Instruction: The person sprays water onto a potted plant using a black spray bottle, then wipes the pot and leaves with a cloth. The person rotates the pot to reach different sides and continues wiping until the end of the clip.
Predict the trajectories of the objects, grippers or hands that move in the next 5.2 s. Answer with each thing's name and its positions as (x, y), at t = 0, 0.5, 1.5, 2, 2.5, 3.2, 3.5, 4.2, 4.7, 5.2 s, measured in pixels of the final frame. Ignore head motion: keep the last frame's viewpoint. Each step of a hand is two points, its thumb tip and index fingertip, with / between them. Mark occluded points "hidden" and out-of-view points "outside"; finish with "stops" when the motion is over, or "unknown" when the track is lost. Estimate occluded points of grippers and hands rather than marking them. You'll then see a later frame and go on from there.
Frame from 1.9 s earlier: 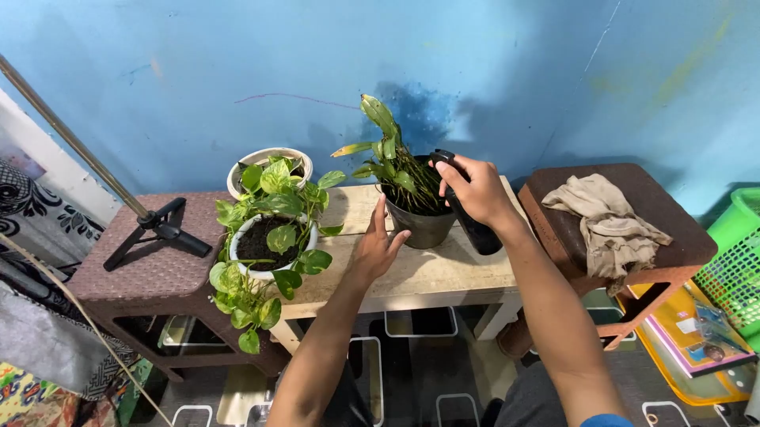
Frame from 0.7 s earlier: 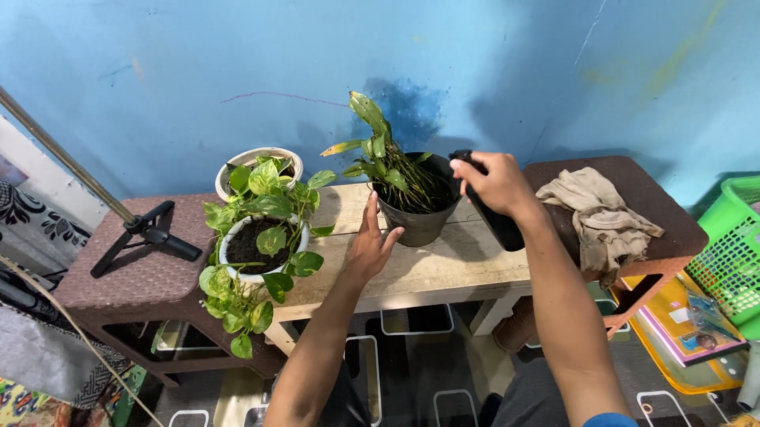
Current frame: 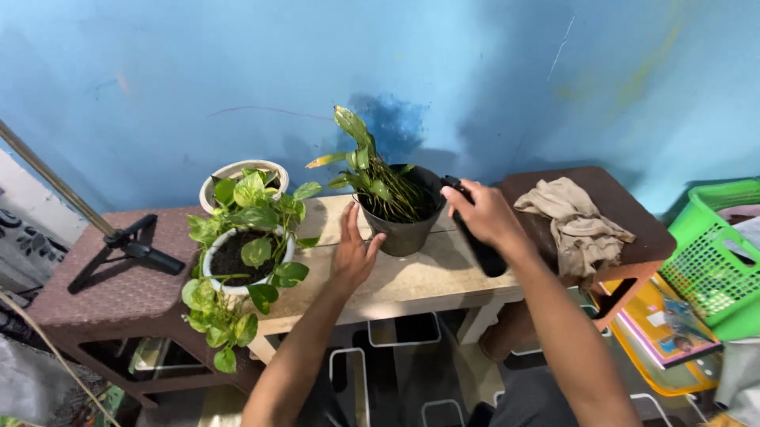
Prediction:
black spray bottle: (477, 235) (432, 235) (370, 262) (359, 270) (351, 260) (353, 253) (357, 256) (356, 248) (358, 252) (353, 260)
left hand: (384, 235)/(358, 203) (428, 270)/(416, 228) (383, 239)/(379, 219) (365, 227)/(378, 231) (346, 220)/(360, 223) (346, 212)/(359, 211) (357, 216)/(367, 216) (348, 211)/(355, 205) (354, 217)/(363, 211) (352, 221)/(360, 219)
right hand: (446, 195)/(450, 218) (457, 209)/(458, 195) (425, 249)/(427, 211) (425, 250)/(428, 211) (423, 244)/(427, 215) (423, 230)/(419, 223) (437, 225)/(432, 216) (420, 232)/(420, 217) (436, 221)/(442, 203) (435, 224)/(442, 203)

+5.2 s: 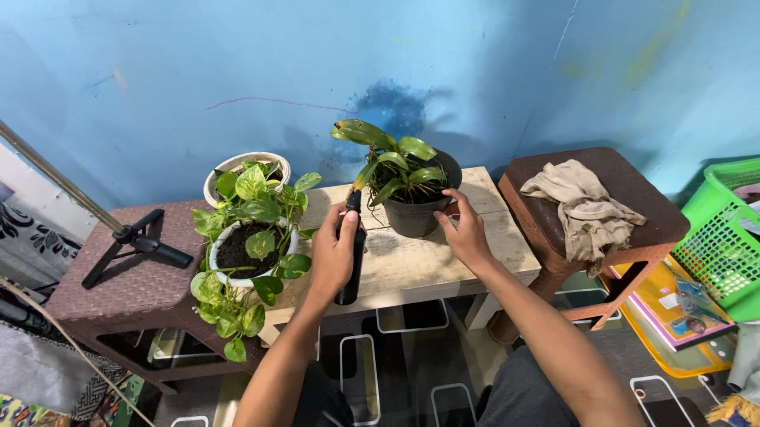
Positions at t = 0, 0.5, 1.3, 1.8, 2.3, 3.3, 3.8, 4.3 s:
black spray bottle: (354, 251) (353, 250) (318, 214) (327, 211) (333, 218) (345, 227) (349, 232) (359, 235)
left hand: (351, 213)/(360, 210) (352, 215)/(356, 207) (316, 163)/(327, 170) (319, 162)/(333, 166) (342, 171)/(351, 173) (355, 175)/(364, 181) (367, 185)/(376, 189) (374, 182)/(377, 196)

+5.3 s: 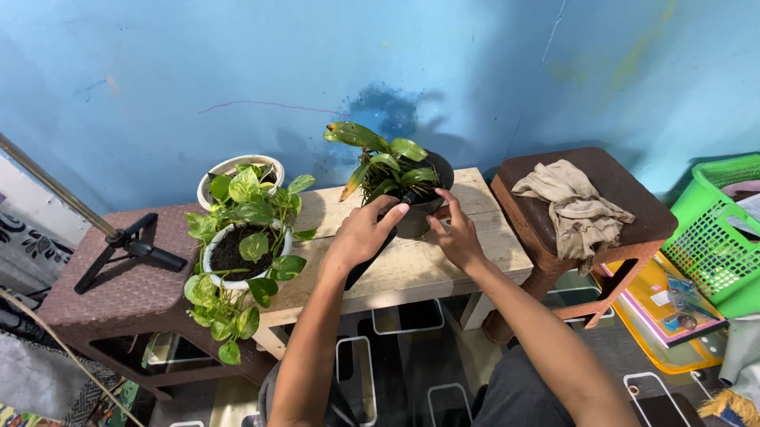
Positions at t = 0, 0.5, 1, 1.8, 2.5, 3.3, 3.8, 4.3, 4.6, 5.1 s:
black spray bottle: (374, 247) (377, 226) (390, 224) (395, 243) (422, 233) (457, 219) (447, 241) (451, 248) (451, 248) (456, 243)
left hand: (405, 203)/(398, 206) (401, 224)/(388, 217) (413, 217)/(401, 208) (429, 213)/(420, 199) (423, 215)/(417, 186) (392, 211)/(396, 202) (385, 216)/(395, 201) (381, 213)/(393, 202) (369, 216)/(371, 206) (377, 216)/(379, 200)
right hand: (430, 222)/(437, 192) (429, 220)/(438, 190) (437, 220)/(456, 185) (455, 216)/(462, 197) (419, 263)/(426, 236) (434, 235)/(464, 196) (428, 233)/(440, 200) (432, 231)/(435, 210) (434, 228)/(436, 210) (453, 213)/(443, 212)

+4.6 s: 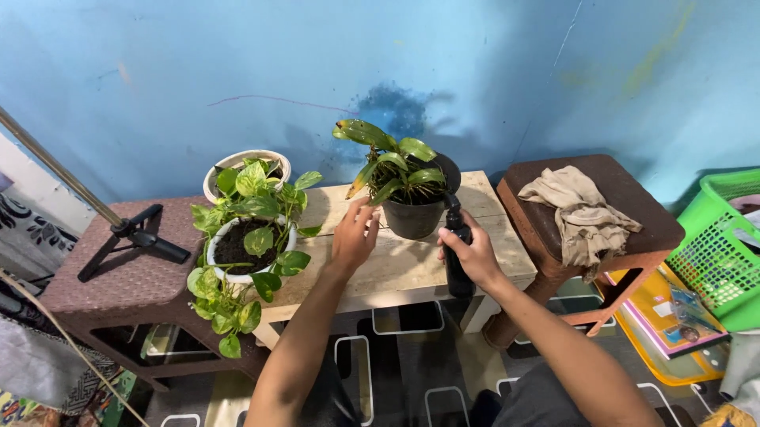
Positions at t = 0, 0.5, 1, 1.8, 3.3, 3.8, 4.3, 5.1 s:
black pot with long-leaved plant: (417, 199) (417, 199) (417, 199) (417, 199) (418, 199) (414, 201) (416, 199) (423, 180)
left hand: (375, 216)/(378, 207) (383, 216)/(386, 200) (396, 223)/(401, 202) (391, 224)/(395, 198) (381, 209)/(384, 200) (382, 212)/(370, 190) (407, 240)/(361, 198) (409, 243)/(387, 229)
right hand: (440, 231)/(444, 213) (460, 217)/(449, 215) (467, 210)/(457, 208) (455, 218)/(443, 209) (465, 208)/(460, 198) (458, 214)/(450, 205) stops

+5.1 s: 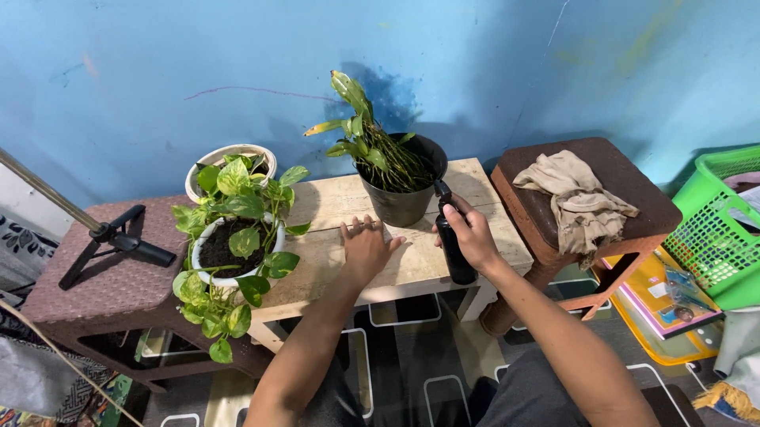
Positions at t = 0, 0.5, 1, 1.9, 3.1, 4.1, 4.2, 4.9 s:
black spray bottle: (455, 240) (459, 240) (457, 241) (451, 238) (436, 210) (423, 198) stops
black pot with long-leaved plant: (401, 184) (401, 184) (401, 184) (415, 182) (388, 202) stops
left hand: (403, 235)/(379, 222) (414, 231)/(400, 217) (399, 231)/(381, 218) (393, 188)/(394, 186) (361, 207)/(358, 196) (363, 213)/(367, 206) (361, 213)/(368, 207) (359, 215)/(362, 200)
right hand: (446, 208)/(438, 196) (450, 207)/(443, 196) (451, 202)/(441, 194) (444, 201)/(433, 193) (398, 165)/(394, 162) (395, 152)/(389, 148) stops

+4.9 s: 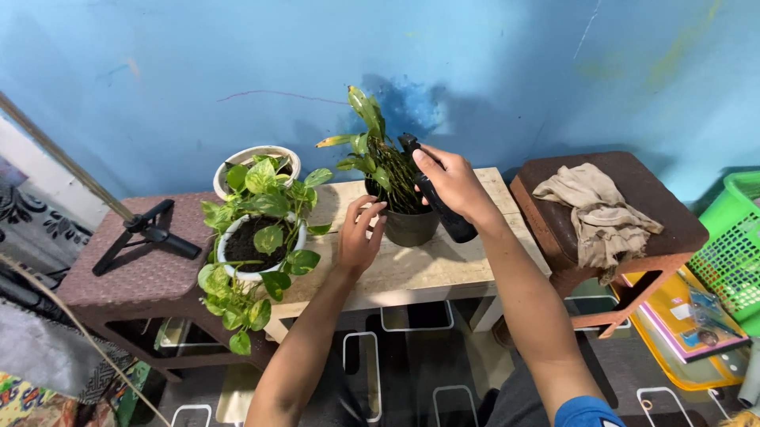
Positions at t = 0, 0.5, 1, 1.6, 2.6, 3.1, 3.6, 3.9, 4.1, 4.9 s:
black spray bottle: (443, 203) (450, 208) (469, 209) (490, 218) (480, 209) (470, 200) (469, 205) (481, 210) (483, 211) (503, 214)
black pot with long-leaved plant: (408, 205) (408, 205) (408, 205) (408, 205) (408, 205) (408, 205) (408, 205) (408, 205) (415, 201) (427, 195)
left hand: (381, 215)/(385, 201) (378, 223)/(384, 207) (380, 217)/(386, 202) (384, 217)/(387, 203) (382, 217)/(387, 203) (382, 217)/(387, 202) (384, 214)/(376, 193) (400, 219)/(363, 190) (402, 218)/(362, 187) (434, 227)/(381, 186)
right hand: (416, 153)/(412, 148) (418, 164)/(419, 163) (437, 173)/(440, 166) (450, 177)/(444, 176) (449, 168)/(441, 165) (447, 155)/(442, 173) (446, 159)/(433, 169) (449, 162)/(439, 172) (452, 163)/(449, 190) (465, 170)/(460, 183)

